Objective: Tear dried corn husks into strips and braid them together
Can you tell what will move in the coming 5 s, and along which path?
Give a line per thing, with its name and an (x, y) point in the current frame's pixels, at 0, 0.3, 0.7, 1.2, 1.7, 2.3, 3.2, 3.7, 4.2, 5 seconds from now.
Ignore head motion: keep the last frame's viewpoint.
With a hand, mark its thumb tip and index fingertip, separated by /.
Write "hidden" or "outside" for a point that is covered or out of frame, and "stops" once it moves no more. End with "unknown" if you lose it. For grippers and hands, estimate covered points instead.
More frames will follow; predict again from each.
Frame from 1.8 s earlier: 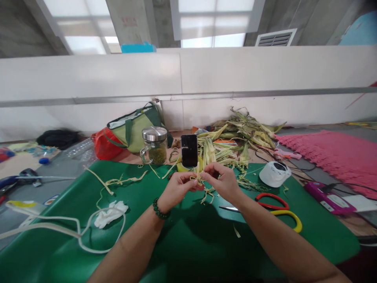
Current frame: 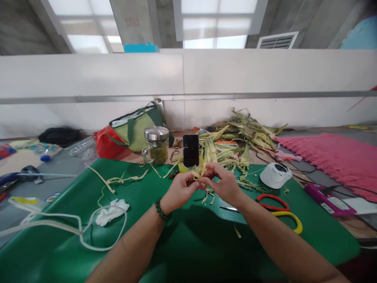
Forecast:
left hand: (205, 184)/(207, 183) (206, 180)/(208, 180) (201, 173)/(205, 179) (202, 178)/(203, 173) (203, 180)/(200, 177) (199, 176)/(191, 174) (205, 184)/(198, 181) stops
right hand: (201, 177)/(202, 172) (202, 177)/(202, 180) (201, 184)/(196, 183) (208, 179)/(212, 181) (203, 181)/(205, 188) (202, 183)/(193, 181) (199, 178)/(202, 172) (201, 179)/(203, 171) (199, 184)/(203, 182) (200, 182)/(205, 181)

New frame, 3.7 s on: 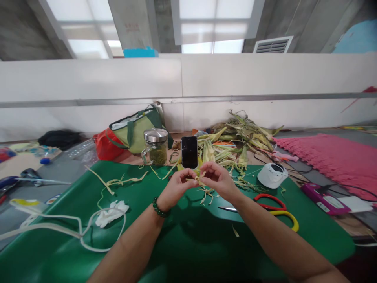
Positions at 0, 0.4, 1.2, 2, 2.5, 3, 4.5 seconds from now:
left hand: (201, 182)/(196, 180) (203, 184)/(197, 182) (203, 182)/(197, 182) (201, 180)/(198, 182) (202, 176)/(202, 169) (200, 179)/(204, 174) (201, 176)/(199, 182)
right hand: (199, 179)/(201, 172) (198, 184)/(201, 182) (198, 183)/(203, 181) (199, 179)/(203, 182) (202, 174)/(204, 180) (203, 175)/(200, 179) (200, 184)/(203, 188)

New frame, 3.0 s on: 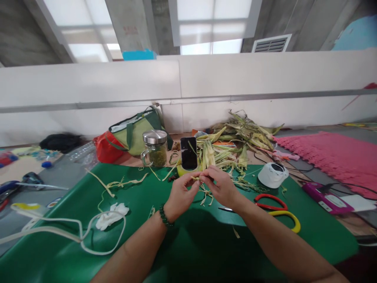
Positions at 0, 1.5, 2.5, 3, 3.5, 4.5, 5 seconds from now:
small braided corn husk strips: (198, 179) (200, 180) (199, 186) (200, 184) (200, 184) (200, 186) (204, 187)
left hand: (200, 181)/(204, 175) (200, 177)/(198, 183) (199, 186)/(198, 195) (207, 193)/(205, 181) (200, 182)/(198, 188) (203, 191)/(200, 198) (205, 187)/(201, 204)
right hand: (202, 176)/(200, 180) (199, 185)/(203, 190) (202, 189)/(207, 196) (205, 182)/(212, 188) (204, 186)/(211, 192) (195, 192)/(206, 192) (202, 179)/(215, 191)

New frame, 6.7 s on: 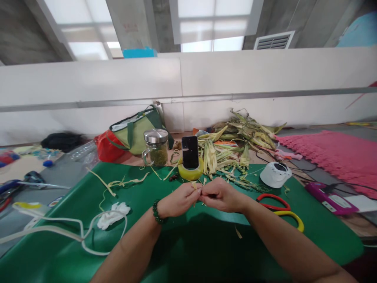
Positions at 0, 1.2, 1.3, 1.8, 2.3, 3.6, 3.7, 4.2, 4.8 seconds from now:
small braided corn husk strips: (200, 188) (196, 186) (198, 185) (197, 179) (201, 184) (196, 185) (196, 185) (197, 180) (197, 181)
left hand: (204, 190)/(197, 200) (195, 178)/(201, 184) (199, 190)/(203, 182) (198, 178)/(198, 173) (198, 186)/(204, 190) (201, 177)/(200, 188) (202, 178)/(199, 187) (199, 174)/(197, 179) (200, 174)/(196, 179)
right hand: (201, 198)/(214, 204) (202, 184)/(214, 192) (201, 182)/(213, 191) (201, 182)/(206, 189) (203, 188)/(216, 197) (198, 184)/(203, 195) (197, 186)/(203, 195) (199, 186)/(209, 194) (201, 184)/(211, 193)

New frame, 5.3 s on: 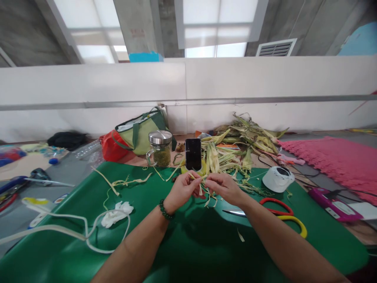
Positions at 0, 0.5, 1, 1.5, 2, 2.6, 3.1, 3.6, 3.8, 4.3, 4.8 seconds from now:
small braided corn husk strips: (201, 180) (201, 180) (204, 181) (209, 189) (208, 191) (204, 196) (202, 192) (199, 177) (200, 177) (201, 181) (202, 182)
left hand: (206, 177)/(200, 181) (201, 175)/(203, 177) (208, 186)/(208, 181) (211, 188)/(210, 191) (212, 187)/(210, 199) (202, 189)/(204, 198) (204, 188)/(202, 198) (205, 178)/(207, 180) (194, 178)/(196, 157) (206, 181)/(201, 196) (208, 181)/(202, 190)
right hand: (204, 181)/(209, 192) (206, 181)/(212, 190) (207, 180)/(215, 190) (209, 180)/(212, 188) (206, 180)/(214, 193) (204, 185)/(212, 199) (205, 180)/(209, 195) (201, 181)/(206, 193) (205, 179)/(208, 185) (207, 182)/(208, 185) (206, 185)/(212, 189)

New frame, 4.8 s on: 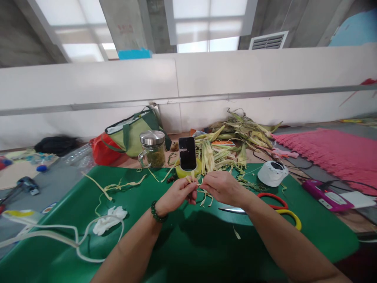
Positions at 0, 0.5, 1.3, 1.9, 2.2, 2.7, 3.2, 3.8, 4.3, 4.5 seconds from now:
left hand: (201, 182)/(197, 190) (201, 180)/(197, 191) (195, 174)/(199, 178) (203, 179)/(204, 184) (205, 181)/(203, 188) (207, 184)/(202, 191) (196, 173)/(199, 180) (203, 181)/(198, 189) (203, 179)/(204, 188) (201, 175)/(204, 185)
right hand: (200, 185)/(207, 189) (198, 186)/(207, 194) (205, 168)/(204, 173) (201, 173)/(203, 180) (195, 179)/(197, 180) (201, 176)/(207, 186) (202, 182)/(195, 183) (196, 177)/(201, 179) (200, 173)/(204, 176) (201, 171)/(205, 174)

